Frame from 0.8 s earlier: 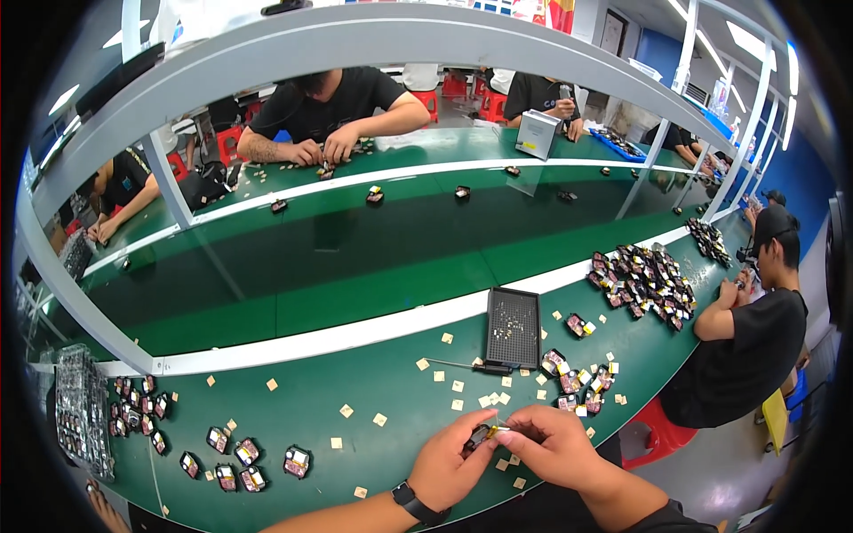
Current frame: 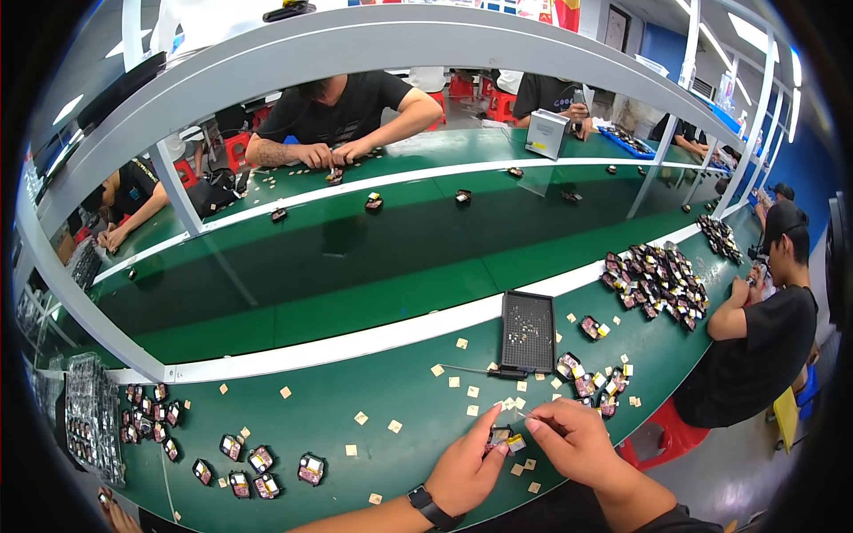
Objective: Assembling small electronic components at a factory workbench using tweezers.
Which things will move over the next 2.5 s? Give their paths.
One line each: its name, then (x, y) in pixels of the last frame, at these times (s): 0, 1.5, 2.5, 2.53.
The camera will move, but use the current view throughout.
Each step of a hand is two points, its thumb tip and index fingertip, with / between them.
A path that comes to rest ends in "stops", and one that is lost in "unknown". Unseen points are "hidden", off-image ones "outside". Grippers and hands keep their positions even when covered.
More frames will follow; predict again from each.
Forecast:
thin metal tweezers: (522, 414) (549, 434) hidden hidden
left hand: (504, 447)/(496, 406) (499, 446)/(512, 414) stops
right hand: (530, 427)/(530, 419) (527, 455)/(528, 428) (519, 442)/(517, 441) (519, 442)/(517, 441)

